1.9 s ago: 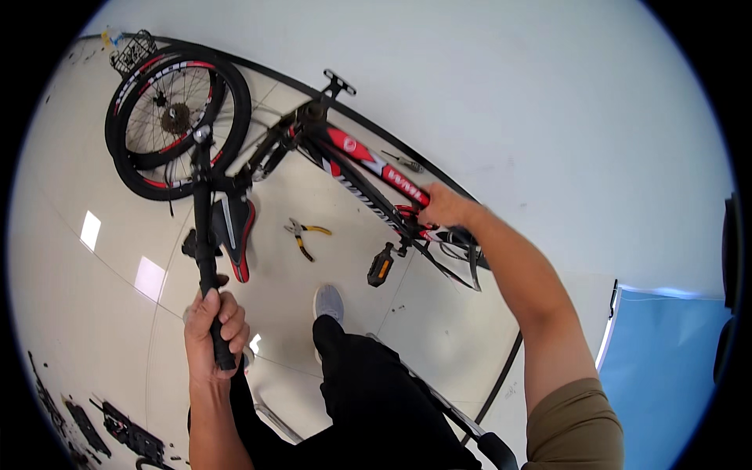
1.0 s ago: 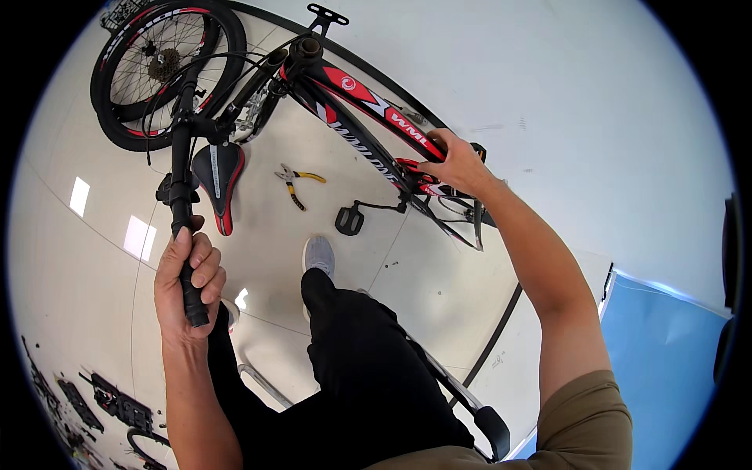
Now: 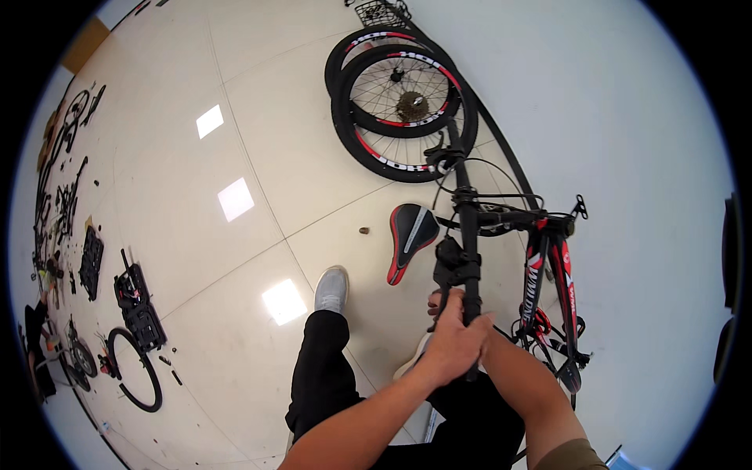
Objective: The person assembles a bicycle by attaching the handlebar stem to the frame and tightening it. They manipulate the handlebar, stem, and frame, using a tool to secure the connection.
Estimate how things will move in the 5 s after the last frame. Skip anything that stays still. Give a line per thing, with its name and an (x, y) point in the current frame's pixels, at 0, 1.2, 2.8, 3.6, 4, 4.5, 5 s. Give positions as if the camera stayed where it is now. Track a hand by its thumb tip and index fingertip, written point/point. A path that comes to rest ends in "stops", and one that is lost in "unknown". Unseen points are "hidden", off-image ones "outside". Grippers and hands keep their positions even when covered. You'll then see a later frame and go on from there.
black handlebar with stem: (466, 209) (469, 200) (486, 204) (476, 215) (492, 225) (490, 229) (514, 241)
metal stem wedge nut: (364, 230) (364, 230) hidden (504, 301) (501, 283) (487, 293) (471, 302)
left hand: (495, 316)/(486, 305) (495, 319)/(481, 304) (486, 315)/(478, 303) (482, 303)/(475, 306) (457, 286)/(470, 293) (448, 287)/(465, 294) (462, 248)/(494, 266)
right hand: (440, 295)/(436, 295) (416, 288)/(423, 283) (405, 256)/(401, 256) (501, 285)/(496, 293) (489, 274)/(482, 267) (487, 273)/(482, 261) (457, 270)/(448, 290)

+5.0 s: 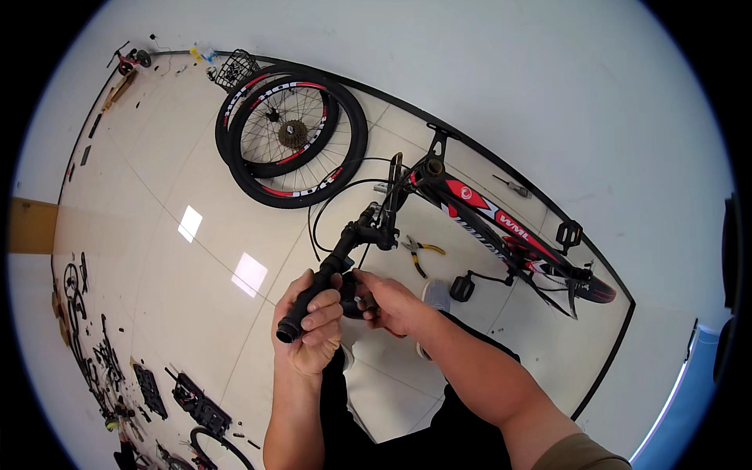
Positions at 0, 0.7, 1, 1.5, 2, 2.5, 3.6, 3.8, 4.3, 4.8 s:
black handlebar with stem: (354, 235) (346, 233) (334, 226) (321, 215) (322, 216) (322, 219) (326, 228) (328, 222) (331, 218) (332, 217)
black and red bicycle frame: (499, 228) (499, 228) (499, 228) (499, 228) (499, 228) (499, 228) (499, 228) (499, 228) (509, 242) (507, 242)
left hand: (303, 276)/(335, 277) (323, 303)/(352, 303) (322, 313)/(346, 312) (289, 292)/(311, 300) (297, 313)/(313, 316) (305, 320)/(319, 322) (333, 332)/(343, 324) (332, 326)/(343, 318) (322, 316)/(335, 310) (325, 315)/(339, 308)
right hand: (357, 273)/(359, 294) (346, 291)/(338, 298) (352, 288)/(338, 286) (372, 243)/(368, 241) (399, 237)/(396, 227) (423, 228)/(419, 222) (424, 227)/(422, 222) (422, 226)/(420, 221) (392, 229)/(393, 225) (401, 225)/(398, 224)

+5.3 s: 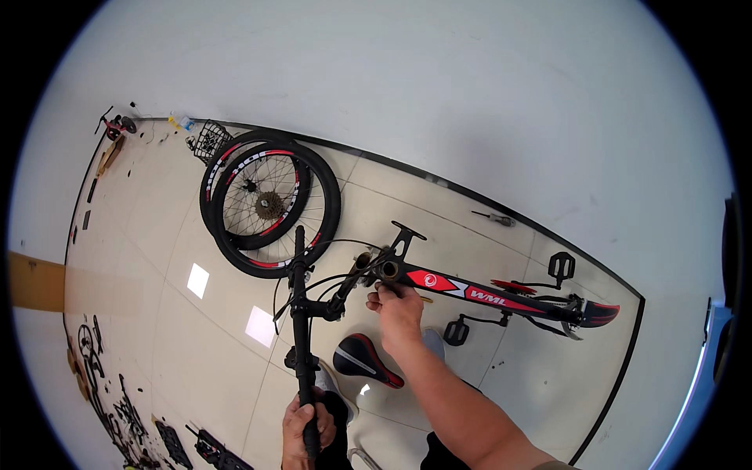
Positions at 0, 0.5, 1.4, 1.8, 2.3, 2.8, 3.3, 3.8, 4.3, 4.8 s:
black handlebar with stem: (300, 307) (293, 305) (287, 299) (287, 300) (286, 300) (284, 300) (275, 299) (272, 314) (261, 304) (260, 294)
left hand: (307, 406)/(321, 393) (311, 405)/(321, 391) (312, 402)/(318, 388) (316, 402)/(320, 387) (318, 403)/(320, 387) (322, 403)/(320, 388) (281, 394)/(291, 380) (288, 393)/(290, 393) (306, 423)/(287, 410) (295, 429)/(276, 412)
right hand: (380, 287)/(377, 284) (383, 284)/(381, 282) (393, 280)/(377, 279) (384, 284)/(373, 283) (383, 284)/(375, 284) (372, 291)/(369, 287) (372, 303)/(371, 302) stops

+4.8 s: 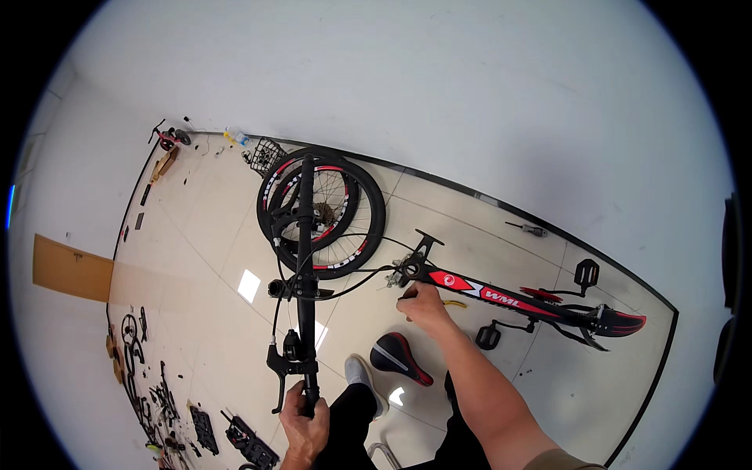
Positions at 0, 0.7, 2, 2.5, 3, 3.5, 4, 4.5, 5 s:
black handlebar with stem: (305, 286) (331, 239) (303, 267) (317, 261) (321, 270) stops
metal stem wedge nut: (409, 293) (400, 294) hidden (395, 282) (400, 283) (405, 290) stops
left hand: (321, 401)/(307, 385) (336, 399)/(316, 367) (316, 396)/(308, 379) (320, 392)/(312, 372) (292, 388)/(300, 370) (291, 379)/(302, 363) (287, 381)/(300, 365) (282, 380)/(300, 363) (281, 380)/(299, 363)
right hand: (400, 303)/(403, 301) (395, 297)/(396, 299) (399, 265)/(396, 271) (397, 276)/(392, 282) (405, 280)/(399, 278) (403, 291)/(401, 282) (396, 292)/(393, 286) stops

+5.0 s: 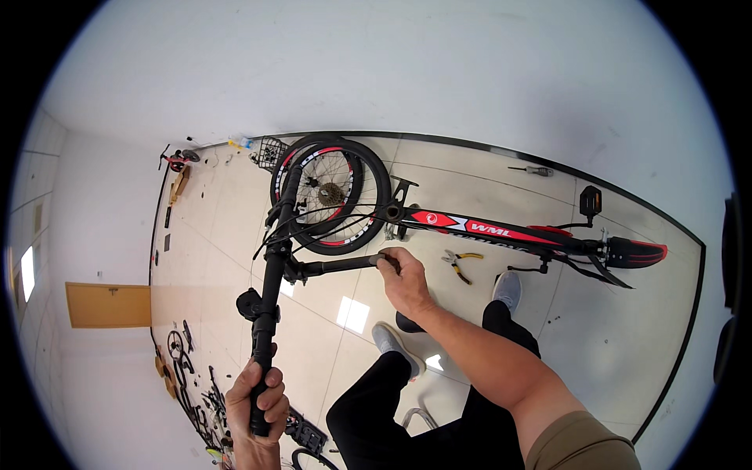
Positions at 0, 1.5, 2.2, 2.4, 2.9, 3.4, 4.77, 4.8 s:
black handlebar with stem: (276, 256) (292, 274) (277, 262) (274, 257) (274, 232) (302, 203) (288, 238) (289, 244)
metal stem wedge nut: (384, 260) (368, 267) (373, 257) (375, 253) (370, 231) (374, 219) (383, 231) (383, 234)
left hand: (249, 365)/(271, 348) (261, 364)/(284, 350) (255, 365)/(273, 348) (262, 365)/(275, 347) (288, 359)/(288, 336) (344, 353)/(327, 328) (298, 355)/(303, 334) (297, 356)/(305, 336)
right hand: (379, 262)/(381, 256) (353, 270)/(365, 261) (368, 258)/(368, 255) (372, 254)/(370, 252) (376, 227)/(375, 232) (384, 209)/(381, 215) (382, 226)/(381, 231) (380, 229)/(380, 233)

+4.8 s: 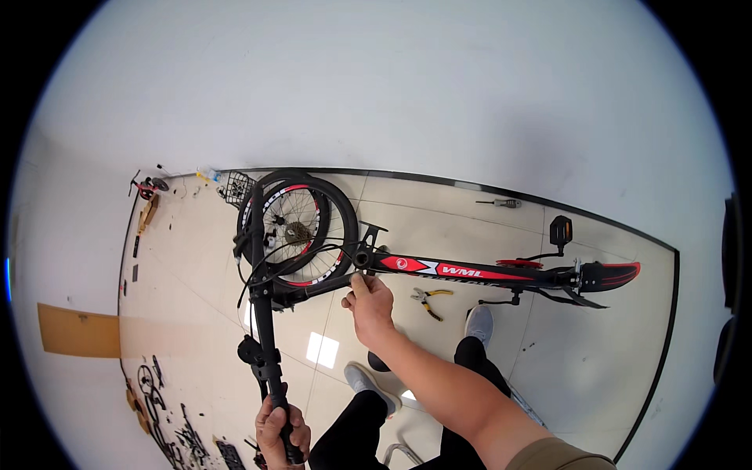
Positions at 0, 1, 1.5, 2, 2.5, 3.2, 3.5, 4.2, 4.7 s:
black handlebar with stem: (261, 291) (294, 312) stops
metal washer: hidden hidden (392, 301) (387, 301) (380, 289) (387, 278) (381, 278) (372, 276) (372, 278)
left hand: (277, 407)/(283, 386) (296, 399)/(312, 382) stops
right hand: (354, 274)/(353, 278) (374, 274)/(365, 279) (406, 280)/(378, 282) (389, 295)/(374, 281) (381, 289)/(370, 283) (390, 276)/(389, 271) (388, 273)/(387, 270) (377, 277)/(376, 279) (364, 283)/(368, 283)

